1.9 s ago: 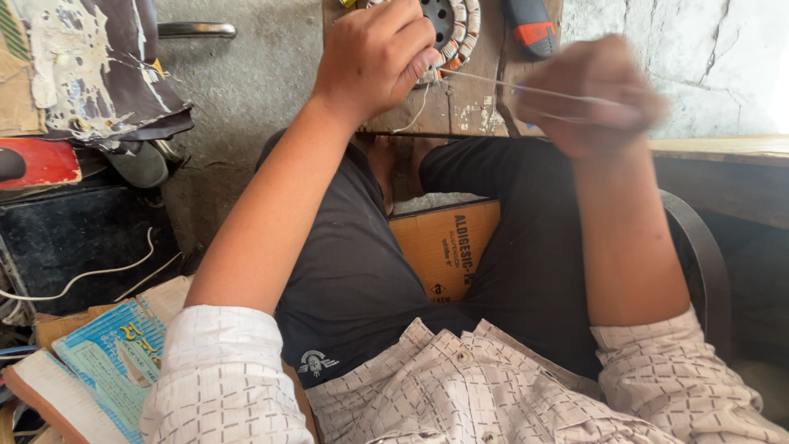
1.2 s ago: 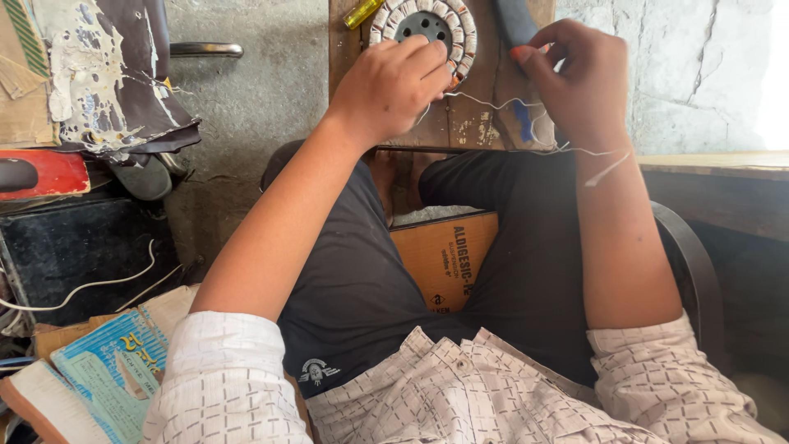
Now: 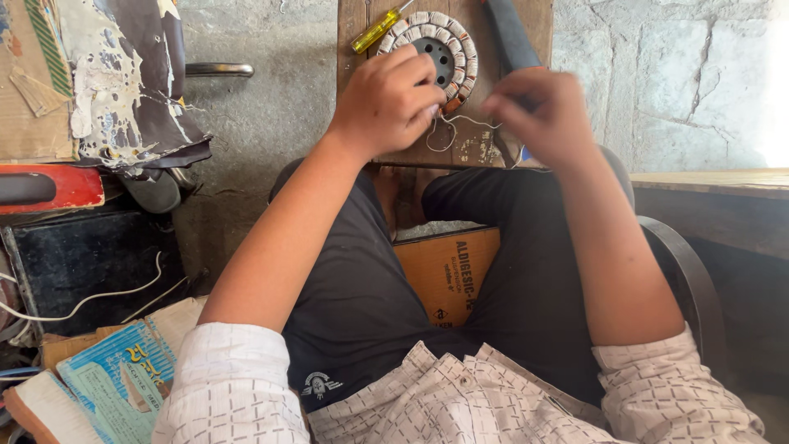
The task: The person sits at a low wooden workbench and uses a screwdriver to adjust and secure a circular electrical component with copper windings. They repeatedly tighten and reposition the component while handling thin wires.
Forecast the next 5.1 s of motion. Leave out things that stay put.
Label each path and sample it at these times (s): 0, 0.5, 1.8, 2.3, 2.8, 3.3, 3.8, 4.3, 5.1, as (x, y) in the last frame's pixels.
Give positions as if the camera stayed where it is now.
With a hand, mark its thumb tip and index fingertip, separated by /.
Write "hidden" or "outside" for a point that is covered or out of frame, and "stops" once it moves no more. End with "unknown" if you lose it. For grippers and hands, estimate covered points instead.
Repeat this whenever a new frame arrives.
white binding thread: (491, 125) (456, 123) (461, 126) (454, 131) (447, 132) (446, 140) (581, 107) (518, 116) (528, 117)
left hand: (432, 102)/(434, 101) (433, 110)/(436, 105) (448, 104)/(438, 104) (448, 90)/(422, 81) (447, 110)/(439, 108) (459, 106)/(448, 97) (438, 104)/(433, 98) (438, 104)/(445, 106) (445, 82)/(423, 75)
right hand: (490, 106)/(491, 104) (465, 127)/(472, 122) (463, 115)/(471, 107) (480, 125)/(482, 128) (481, 113)/(479, 105) (450, 126)/(453, 123) (787, 66)/(729, 90) (604, 62)/(596, 55) (426, 121)/(440, 108)

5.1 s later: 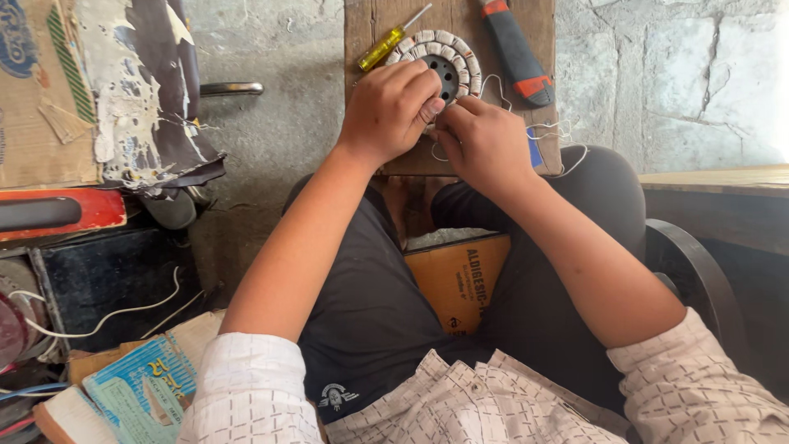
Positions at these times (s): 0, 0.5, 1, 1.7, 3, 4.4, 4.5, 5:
white binding thread: (533, 128) (548, 151) (535, 156) (529, 196) (526, 190) (512, 205) (523, 223) (508, 206)
round motor stator with windings: (433, 78) (435, 76) (434, 79) (432, 90) (419, 87) stops
left hand: (449, 98)/(428, 92) (445, 124)/(439, 110) (437, 113)/(444, 120) (390, 60)/(383, 66) (311, 45)/(315, 43) (319, 42)/(323, 39) stops
right hand: (432, 135)/(445, 122) (669, 175)/(650, 184) (548, 90)/(542, 95) (436, 132)/(447, 132) (439, 124)/(451, 123) (438, 134)/(448, 133) (442, 150)/(451, 149) (429, 129)/(441, 129)

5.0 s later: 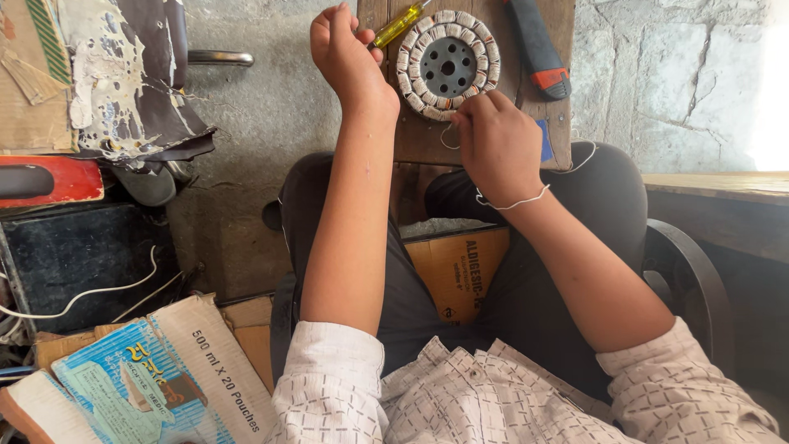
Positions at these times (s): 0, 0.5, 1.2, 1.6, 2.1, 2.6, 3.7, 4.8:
white binding thread: (528, 201) (530, 198) (533, 195) (519, 186) (522, 182) (546, 178) (495, 212) (482, 137)
round motor stator with windings: (448, 67) (448, 67) (448, 67) (448, 67) (448, 67) (475, 77) (470, 67) (482, 67)
left hand: (342, 11)/(346, 11) (345, 14)/(348, 16) (347, 15)/(351, 16) (346, 12)/(351, 20) (482, 81)/(477, 75) (492, 113)/(495, 107) (495, 88)/(507, 55) (527, 43)/(518, 43)
right hand: (452, 115)/(464, 117) (447, 123)/(463, 123) (459, 117)/(469, 114) (471, 133)/(492, 128) (516, 82)/(516, 98) (575, 75)/(567, 89) (486, 116)/(499, 108) (479, 106)/(488, 102)

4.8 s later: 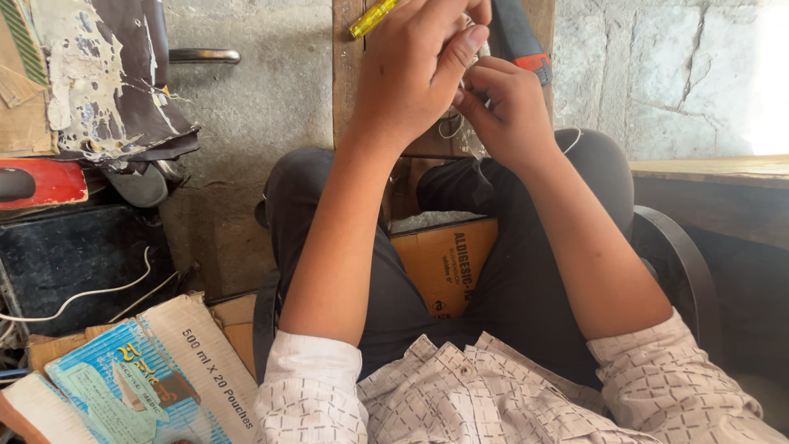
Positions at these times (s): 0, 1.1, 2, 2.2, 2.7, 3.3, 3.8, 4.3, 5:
white binding thread: (456, 126) (561, 148) (508, 150) (508, 148) (459, 131) (471, 130) (512, 121) (553, 191) (546, 158)
round motor stator with windings: (444, 52) hidden (434, 62) stops
left hand: (486, 25)/(479, 25) (495, 44)/(500, 31) (455, 101)/(452, 106) (454, 101)/(455, 105) (446, 64)/(433, 66) outside/(375, 18) outside/(371, 20) outside/(368, 20) (361, 1)/(365, 34)
right hand: (451, 94)/(461, 89) (448, 109)/(448, 89) (634, 80)/(652, 84) (592, 74)/(596, 66) (461, 123)/(478, 106) (471, 107)/(481, 110) (594, 104)/(596, 133) (677, 150)/(691, 165) (445, 112)/(455, 116)

